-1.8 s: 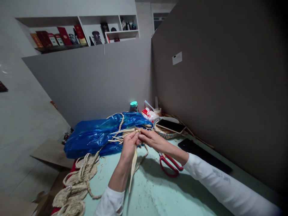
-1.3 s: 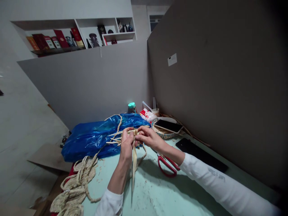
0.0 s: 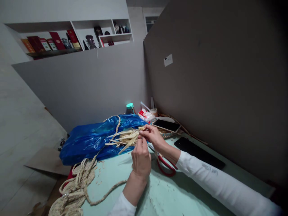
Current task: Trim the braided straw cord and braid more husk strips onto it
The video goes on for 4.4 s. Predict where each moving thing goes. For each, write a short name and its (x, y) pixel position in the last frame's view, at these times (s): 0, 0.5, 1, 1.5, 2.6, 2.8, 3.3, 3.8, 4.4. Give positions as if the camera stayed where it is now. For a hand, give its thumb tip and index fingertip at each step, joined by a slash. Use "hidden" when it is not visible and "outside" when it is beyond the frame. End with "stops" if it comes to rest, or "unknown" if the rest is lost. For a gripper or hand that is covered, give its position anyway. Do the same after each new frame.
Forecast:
braided straw cord: (141, 134) (138, 137) (136, 139) (132, 144) (142, 138) (143, 138) (136, 137) (136, 138) (141, 133)
left hand: (143, 145)/(147, 136) (140, 134)/(141, 135) (135, 137)/(138, 141) (133, 137)/(135, 141) (145, 140)/(146, 145) (146, 140)/(144, 146) (139, 138)/(135, 134) (136, 139)/(135, 137) (139, 144)/(144, 139)
right hand: (139, 132)/(143, 132) (137, 136)/(140, 137) (138, 138)/(140, 140) (138, 148)/(134, 148) (137, 134)/(141, 136) (137, 131)/(143, 134) (135, 134)/(138, 137) (134, 136)/(140, 144) (138, 131)/(142, 139)

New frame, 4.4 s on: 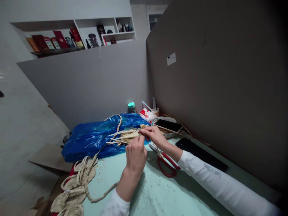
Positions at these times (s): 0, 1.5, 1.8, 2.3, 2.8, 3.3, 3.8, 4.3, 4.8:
braided straw cord: (143, 133) (134, 140) (132, 142) (144, 137) (137, 137) (137, 135) (141, 133) (141, 134) (138, 137)
left hand: (140, 143)/(145, 138) (134, 136)/(137, 138) (135, 137)/(136, 137) (146, 138)/(147, 144) (139, 137)/(142, 138) (135, 137)/(138, 133) (139, 141)/(141, 137) (140, 137)/(143, 136) (139, 136)/(141, 139)
right hand: (140, 131)/(143, 138) (140, 146)/(136, 144) (135, 151)/(133, 149) (140, 131)/(145, 136) (136, 137)/(138, 141) (137, 136)/(139, 142) (140, 133)/(138, 136) (141, 133)/(142, 137) (138, 138)/(138, 137)

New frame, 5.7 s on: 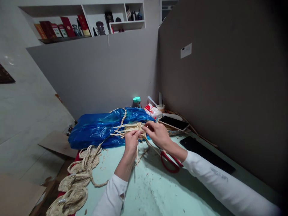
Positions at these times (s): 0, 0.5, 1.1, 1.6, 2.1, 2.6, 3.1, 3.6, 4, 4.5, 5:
braided straw cord: (140, 131) (149, 132) (141, 131) (145, 129) (144, 128) (141, 131) (139, 134) (141, 130) (150, 133) (143, 129) (147, 129)
left hand: (143, 131)/(143, 134) (149, 135)/(152, 138) (141, 132)/(140, 125) (143, 135)/(146, 135) (143, 131)/(145, 131) (143, 132)/(142, 139) (140, 133)/(141, 138) (142, 131)/(143, 136) (153, 137)/(151, 144) (145, 131)/(142, 126) (144, 135)/(146, 137)
right hand: (142, 130)/(143, 133) (146, 126)/(149, 132) (141, 132)/(144, 137) (145, 129)/(143, 131) (145, 128)/(145, 132) (142, 132)/(142, 130) (143, 141)/(141, 141) (142, 128)/(146, 136) (146, 125)/(150, 133) (142, 131)/(145, 137) (147, 129)/(146, 134)

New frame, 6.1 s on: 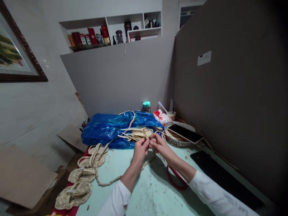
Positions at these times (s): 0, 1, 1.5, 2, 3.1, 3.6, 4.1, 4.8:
braided straw cord: (148, 139) (134, 139) (128, 139) (132, 138) (153, 145) (155, 146) (150, 146) (154, 145)
wide pale husk strip: hidden hidden (131, 125) (141, 127) (160, 157) (161, 160) (158, 155) (160, 159)
right hand: (148, 141)/(150, 139) (151, 130)/(148, 130) (140, 126)/(139, 129) (144, 128)/(146, 130) (157, 149)/(160, 153) (157, 152)/(159, 153) (167, 140)/(170, 141) (169, 140)/(168, 142)

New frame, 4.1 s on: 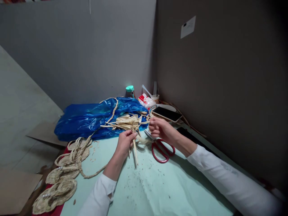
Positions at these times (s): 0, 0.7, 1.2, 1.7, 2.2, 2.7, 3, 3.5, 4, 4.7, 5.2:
braided straw cord: (134, 131) (138, 130) (146, 130) (137, 125) (137, 124) (136, 126) (138, 128) (139, 130) (141, 136) (148, 131) (144, 129)
wide pale husk strip: (142, 139) (144, 142) (151, 144) (160, 139) (161, 154) (155, 156) (155, 158) (153, 158) (158, 169) (158, 162) (165, 160)
left hand: (140, 133)/(135, 137) (144, 134)/(141, 136) (151, 134)/(149, 138) (140, 128)/(142, 126) (142, 128)/(142, 124) (141, 130)/(140, 128) (143, 131)/(142, 129) (141, 132)/(141, 131) (144, 134)/(144, 134) (150, 133)/(149, 137) (145, 132)/(146, 136)
right hand: (150, 123)/(153, 124) (153, 123)/(152, 125) (146, 128)/(146, 129) (150, 125)/(152, 131) (148, 135)/(152, 141) (146, 133)/(148, 136) (146, 132)/(146, 138) (145, 135)/(144, 139) (145, 146)/(142, 147) (147, 125)/(151, 134) (143, 133)/(143, 140)

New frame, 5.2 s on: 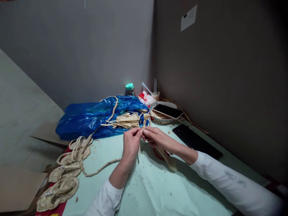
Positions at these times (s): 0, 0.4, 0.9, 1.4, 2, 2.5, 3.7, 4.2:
braided straw cord: (144, 127) (144, 127) (148, 127) (145, 127) (143, 130) (140, 135) (146, 127) (144, 128)
wide pale husk strip: (166, 157) (172, 157) (169, 154) (166, 156) (151, 146) hidden (139, 161) (143, 159)
left hand: (146, 130)/(146, 134) (144, 131)/(144, 129) (148, 138)/(152, 138) (147, 130)/(147, 129) (143, 132)/(145, 133) unknown
right hand: (143, 131)/(144, 138) (143, 130)/(149, 137) (147, 127)/(146, 133) (145, 129)/(146, 132) (150, 136)/(148, 137) (148, 147)/(142, 144) (144, 129)/(144, 132) (144, 132)/(149, 138)

